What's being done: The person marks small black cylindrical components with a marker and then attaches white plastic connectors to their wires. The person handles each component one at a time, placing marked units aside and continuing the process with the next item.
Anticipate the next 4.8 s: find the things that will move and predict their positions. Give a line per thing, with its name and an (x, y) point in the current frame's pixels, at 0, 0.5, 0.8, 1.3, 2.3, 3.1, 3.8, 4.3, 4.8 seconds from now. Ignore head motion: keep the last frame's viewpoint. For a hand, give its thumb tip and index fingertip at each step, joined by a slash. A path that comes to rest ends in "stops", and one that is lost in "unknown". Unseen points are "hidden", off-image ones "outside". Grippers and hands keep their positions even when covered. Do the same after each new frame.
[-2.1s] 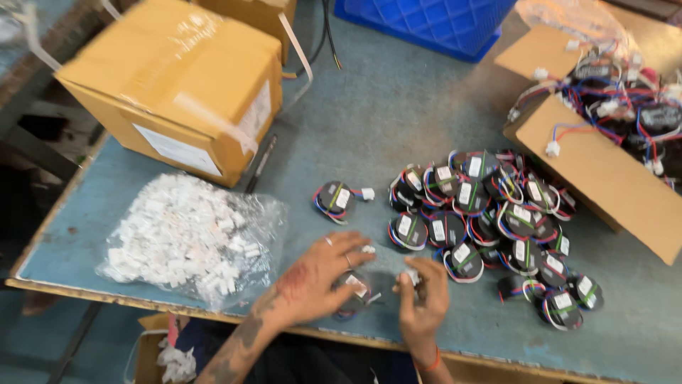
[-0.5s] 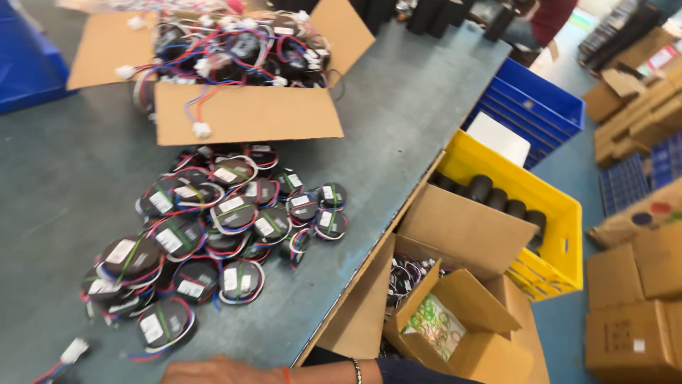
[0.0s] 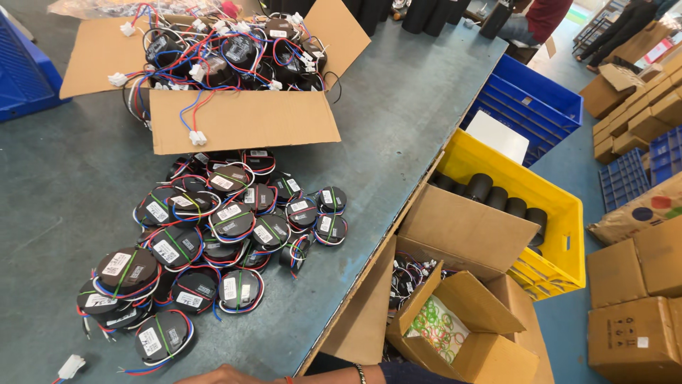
white plastic connector: hidden outside (203, 371) (208, 371) (209, 360) (207, 360) (201, 380) outside outside

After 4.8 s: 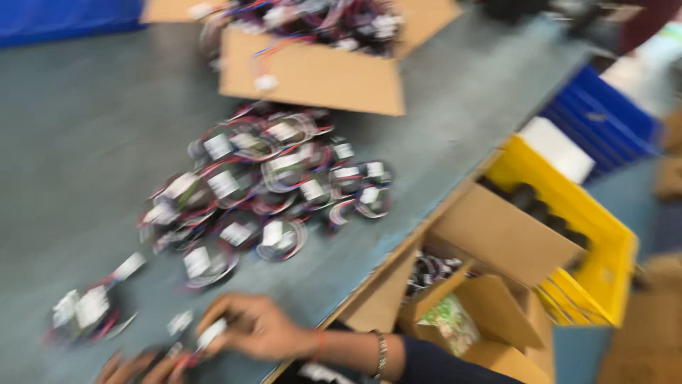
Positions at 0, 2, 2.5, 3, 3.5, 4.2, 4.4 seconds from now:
white plastic connector: (212, 334) (218, 343) (204, 350) (215, 348) (210, 350) (220, 347) (222, 346)
right hand: (212, 346)/(206, 333) (225, 350)/(218, 346) (221, 348)/(209, 336) (235, 339)/(222, 330) (232, 336)/(216, 332) (240, 335)/(231, 328) (242, 333)/(235, 326)

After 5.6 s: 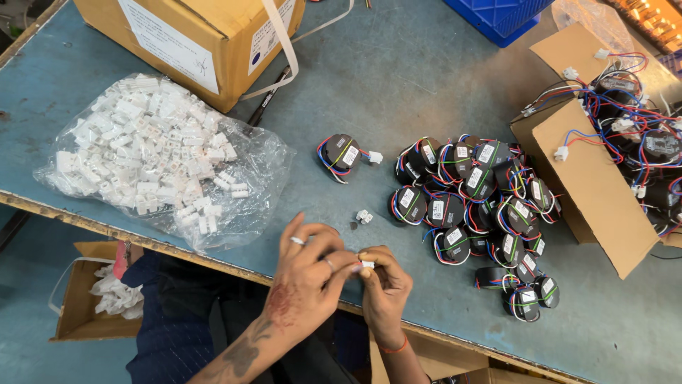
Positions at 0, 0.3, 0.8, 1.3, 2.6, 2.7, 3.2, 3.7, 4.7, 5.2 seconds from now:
black cylindrical component with wires: hidden (329, 249) (335, 170) (318, 171) stops
white plastic connector: (367, 265) (369, 252) (346, 144) stops
black cylindrical component with wires: (408, 204) (408, 204) (408, 204) (389, 218) (344, 280) stops
white plastic connector: (363, 217) (363, 217) (383, 232) (401, 246) (382, 256) (377, 257) (385, 250) stops
left hand: (354, 273)/(351, 260) (321, 260)/(325, 229) (356, 202)/(360, 183) (367, 228)/(367, 221) (366, 255)/(366, 248) (365, 254)/(365, 249) (360, 252)/(361, 244) (359, 250)/(360, 241) (366, 254)/(364, 250) (356, 242)/(360, 233)
right hand: (362, 267)/(361, 257) (387, 249)/(388, 234) (361, 247)/(358, 233) (399, 250)/(405, 239) (384, 256)/(381, 250) (382, 256)/(378, 251) (386, 257)/(384, 245) (385, 257)/(387, 243) (383, 258)/(390, 251) (390, 254)/(390, 246)

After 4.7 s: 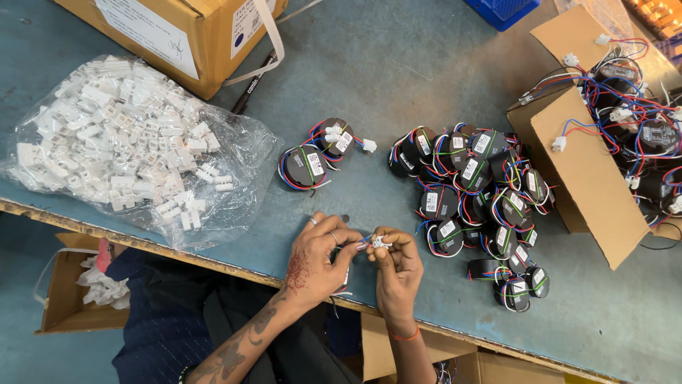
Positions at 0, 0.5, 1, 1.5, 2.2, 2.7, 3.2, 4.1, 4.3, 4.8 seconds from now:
black cylindrical component with wires: (338, 272) (336, 268) (335, 269) (336, 269) (340, 270) (338, 257) (338, 125) stops
white plastic connector: (378, 241) (377, 240) (378, 241) (376, 241) (376, 242) (387, 233) (383, 124) (388, 119) stops
black cylindrical component with wires: hidden hidden hidden hidden hidden hidden hidden (344, 220) (344, 211) (316, 186)
black cylindrical component with wires: hidden hidden hidden hidden hidden hidden hidden (380, 238) (395, 245) (375, 248)
left hand: (359, 245)/(357, 241) (349, 233)/(353, 224) (348, 245)/(361, 231) (346, 244)/(360, 231) (356, 246)/(367, 233) (340, 295)/(354, 272) (339, 141)/(360, 130) (339, 250)/(357, 208) (340, 233)/(358, 201) (348, 258)/(345, 229)
right hand: (376, 249)/(383, 241) (383, 245)/(383, 236) (377, 245)/(377, 232) (374, 245)/(373, 234) (371, 246)/(370, 238) (394, 235)/(397, 218) (412, 151)/(443, 111) (356, 257)/(392, 208) (367, 261)/(406, 216) (364, 276)/(390, 226)

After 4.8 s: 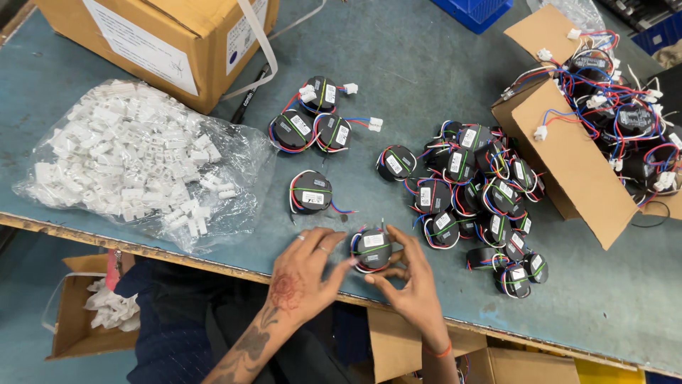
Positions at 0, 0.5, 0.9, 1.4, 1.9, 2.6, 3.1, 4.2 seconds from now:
black cylindrical component with wires: (373, 250) (354, 261) (351, 260) (358, 257) (347, 261) (344, 261) (340, 261) (315, 237)
left hand: (347, 260)/(342, 232) (339, 249)/(336, 244) (328, 245)/(326, 242) (352, 281)/(345, 233) (344, 286)/(346, 235) (349, 290)/(352, 234) (347, 284)/(356, 240) (351, 260)/(351, 241)
right hand: (365, 277)/(386, 227) (345, 285)/(364, 237) (345, 281)/(360, 238) (369, 265)/(371, 239) (372, 261)/(365, 243) (363, 271)/(358, 256) (358, 272)/(357, 269) (370, 248)/(383, 249)

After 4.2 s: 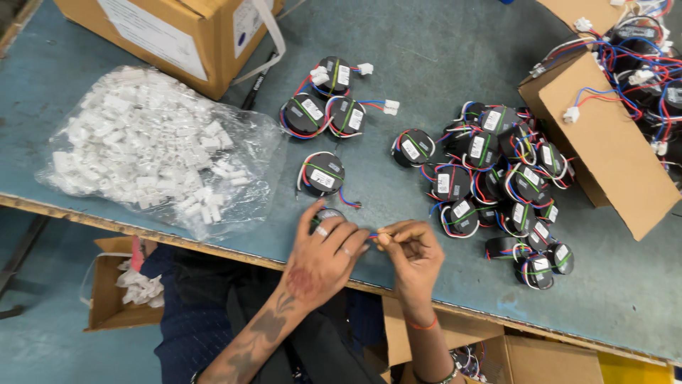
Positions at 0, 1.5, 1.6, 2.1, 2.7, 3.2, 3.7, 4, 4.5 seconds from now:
white plastic connector: hidden hidden hidden hidden hidden (386, 243) (378, 238) (351, 248) (342, 247)
left hand: (365, 247)/(365, 228) (379, 209)/(389, 198) (379, 205)/(388, 195) (372, 194)/(375, 193) (356, 220)/(354, 212) (348, 238)/(350, 229) (351, 246)/(349, 237) (336, 240)/(341, 233) (317, 233)/(320, 226)
right hand: (385, 235)/(398, 236) (278, 169)/(271, 161) (278, 167)/(269, 156) (383, 175)/(378, 165) (382, 200)/(380, 187) (388, 238)/(382, 233) (378, 242)/(371, 225) (349, 258)/(345, 249) (339, 256)/(338, 241)

